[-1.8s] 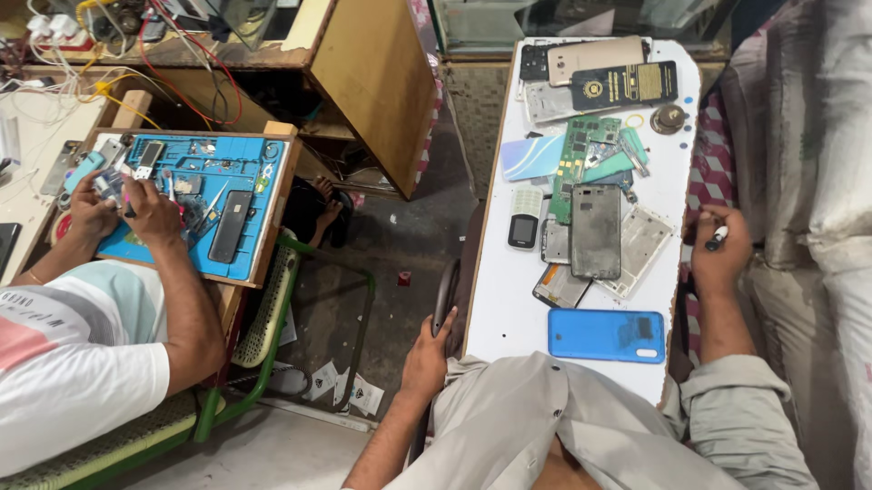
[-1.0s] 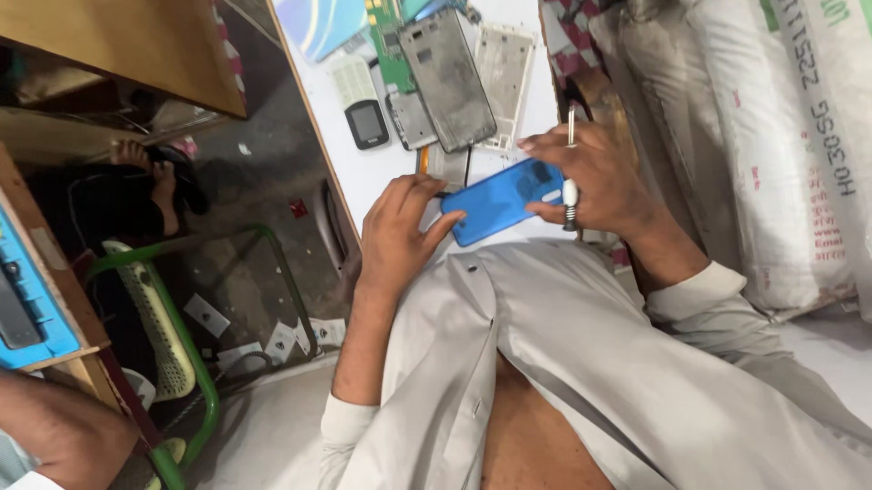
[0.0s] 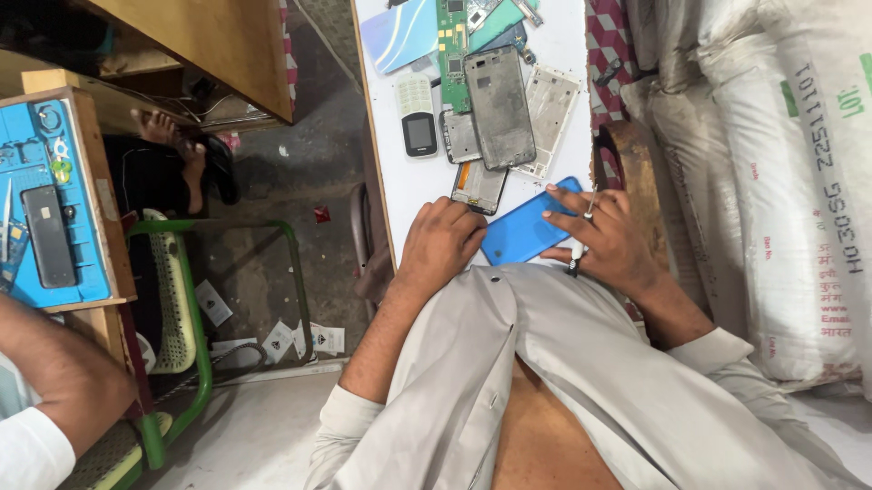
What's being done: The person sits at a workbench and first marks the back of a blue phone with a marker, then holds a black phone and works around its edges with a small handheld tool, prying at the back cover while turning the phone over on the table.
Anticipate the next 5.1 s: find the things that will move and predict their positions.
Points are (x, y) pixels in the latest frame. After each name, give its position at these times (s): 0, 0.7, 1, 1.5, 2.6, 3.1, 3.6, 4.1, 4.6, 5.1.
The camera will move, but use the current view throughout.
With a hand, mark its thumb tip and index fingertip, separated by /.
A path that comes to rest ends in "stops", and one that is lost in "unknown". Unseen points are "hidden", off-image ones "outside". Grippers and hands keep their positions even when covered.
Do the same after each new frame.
blue phone back cover: (533, 222) (511, 175) (489, 180) (485, 182) (483, 192) (481, 196) (485, 199) (482, 189) stops
small screwdriver with white and black handle: (580, 238) (575, 181) (542, 204) (550, 201) (560, 205) (544, 214) (540, 207) (539, 204) (540, 206) (534, 211)
left hand: (485, 234)/(481, 226) (460, 201)/(462, 175) (454, 206)/(476, 144) (445, 202)/(484, 153) (457, 224)/(486, 144) (449, 218)/(487, 148) (445, 263)/(495, 152) (408, 212)/(489, 156) (451, 224)/(490, 151) (459, 217)/(491, 156)
right hand: (543, 257)/(547, 215) (530, 172)/(550, 140) (508, 186)/(516, 164) (524, 184)/(523, 166) (551, 201)/(535, 149) (523, 190)/(513, 177) (520, 188)/(519, 174) (518, 188)/(515, 173) (519, 190)/(515, 171) (513, 196)/(507, 180)

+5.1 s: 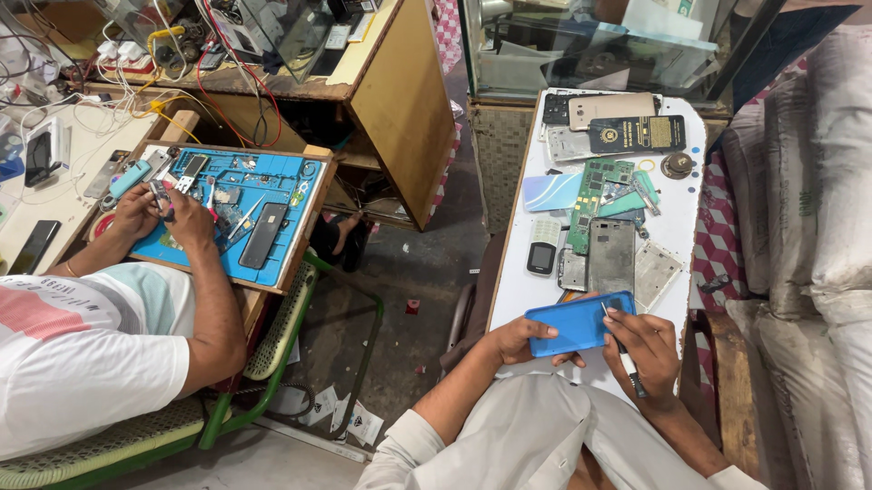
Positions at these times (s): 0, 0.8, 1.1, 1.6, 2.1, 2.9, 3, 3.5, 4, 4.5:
right hand: (606, 336)/(606, 320) (605, 338)/(605, 320) (608, 335)/(610, 317) (617, 329)/(619, 312) stops

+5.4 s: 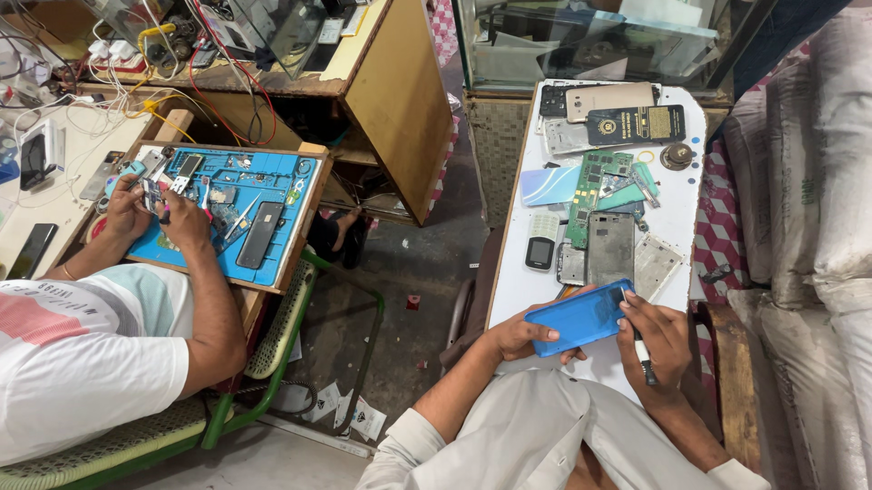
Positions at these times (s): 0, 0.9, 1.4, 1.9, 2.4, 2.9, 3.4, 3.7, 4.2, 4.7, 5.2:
blue phone back cover: (579, 318) (581, 317) (580, 316) (583, 318) (583, 318) (583, 318) (584, 319) (584, 319) (584, 319) (584, 319) (597, 313)
small screwdriver with white and black handle: (639, 344) (636, 347) (643, 343) (638, 347) (639, 346) (640, 346) (640, 347) (637, 348) (636, 347) (635, 351) (663, 351)
left hand: (554, 342)/(593, 289) (556, 344)/(592, 288) (556, 341)/(593, 286) (556, 341)/(595, 289) (557, 342)/(594, 290) (557, 343)/(595, 290) (557, 344)/(595, 290) (556, 344)/(595, 290) (557, 343)/(595, 289) (556, 343)/(595, 290) (567, 315)/(587, 321)
right hand: (622, 320)/(623, 305) (616, 326)/(617, 309) (625, 320)/(627, 304) (620, 324)/(622, 307) (622, 322)/(624, 305) (622, 322)/(626, 305) (622, 324)/(624, 307) (618, 323)/(622, 307) (620, 325)/(621, 307) (617, 328)/(618, 311) (636, 337)/(659, 307)

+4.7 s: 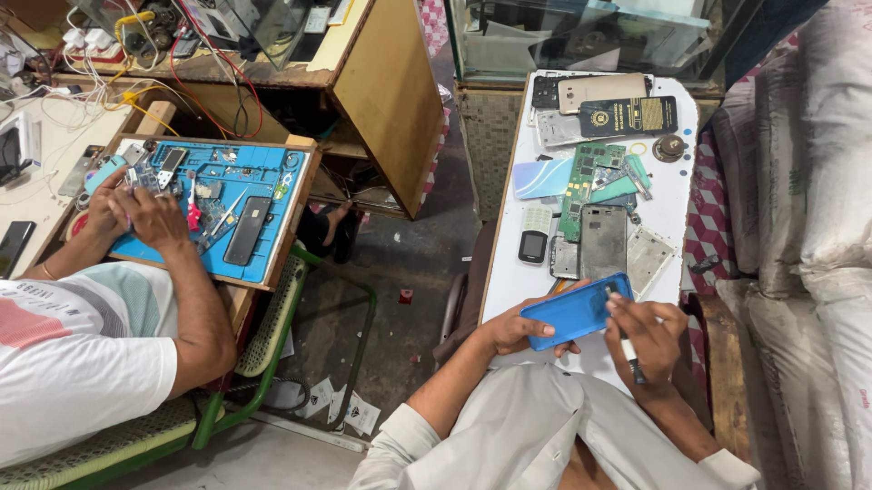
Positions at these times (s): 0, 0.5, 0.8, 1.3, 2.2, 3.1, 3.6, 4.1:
blue phone back cover: (576, 312) (589, 306) (581, 292) (590, 307) (579, 319) (575, 325) (577, 318) (519, 284)
small screwdriver with white and black handle: (627, 343) (655, 343) (675, 338) (665, 334) (651, 338) (648, 341) (664, 335) (667, 310)
left hand: (549, 337)/(587, 283) (560, 308)/(580, 314) (550, 299)/(571, 295) (561, 321)/(581, 307) (540, 314)/(592, 299) (545, 337)/(601, 308) (545, 330)/(592, 300) (536, 316)/(508, 259)
right hand: (610, 321)/(610, 304) (628, 330)/(651, 300) (657, 322)/(665, 297) (650, 309)/(652, 294) (636, 310)/(636, 295) (632, 312)/(633, 296) (646, 312)/(648, 299) (631, 294)/(654, 272)

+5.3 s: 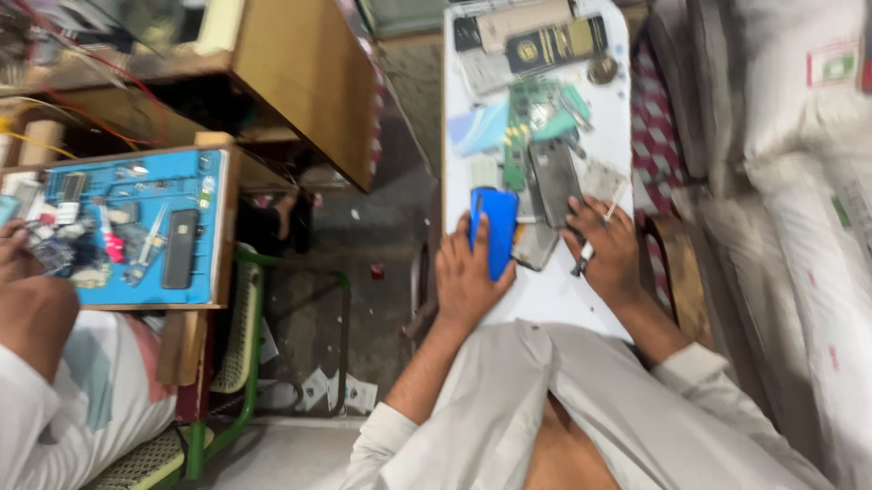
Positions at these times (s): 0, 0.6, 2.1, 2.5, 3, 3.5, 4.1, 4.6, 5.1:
dark grey phone back cover: (556, 181) (583, 175) (580, 171) (579, 174) (551, 213) (536, 229) (554, 233) stops
small screwdriver with white and black handle: (595, 235) (630, 238) (631, 226) (632, 228) (615, 275) (588, 285) (618, 261) (627, 254) (624, 252)
left hand: (511, 265)/(480, 216) (503, 260)/(474, 215) (495, 268)/(459, 232) (510, 260)/(471, 224) (516, 252)/(505, 213) (539, 254)/(548, 216) (550, 256)/(560, 228) stops
right hand: (564, 232)/(571, 219) (603, 219)/(611, 215) (603, 213)/(615, 209) (604, 214)/(615, 210) (581, 253)/(587, 243) (554, 278)/(558, 269) (584, 249)/(589, 244) (603, 234)/(600, 236) (599, 234)/(598, 235)

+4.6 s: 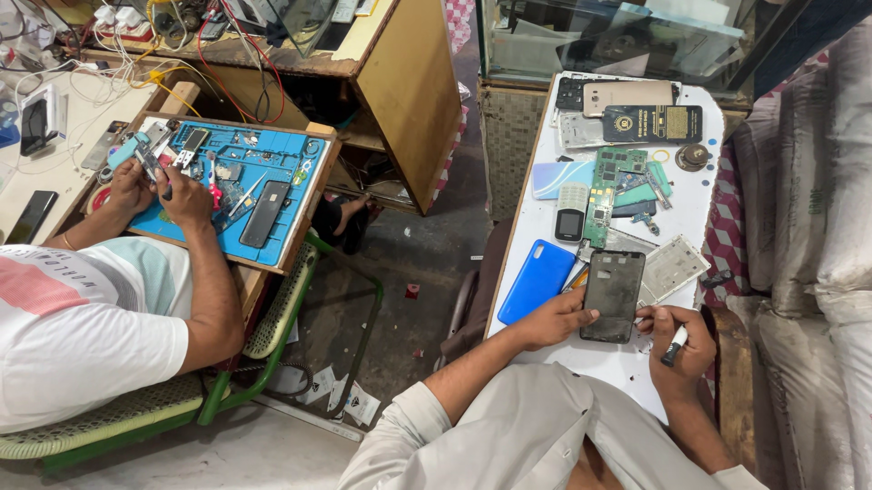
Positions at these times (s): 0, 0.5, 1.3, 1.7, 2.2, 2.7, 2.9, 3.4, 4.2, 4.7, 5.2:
left hand: (597, 314)/(611, 297) (598, 313)/(610, 295) (596, 308)/(609, 289) (596, 306)/(604, 277) (595, 308)/(606, 278) (597, 309)/(610, 292) (598, 310)/(613, 292) (597, 312)/(611, 291) (598, 312)/(611, 294) (597, 313)/(612, 295) (585, 290)/(606, 283)

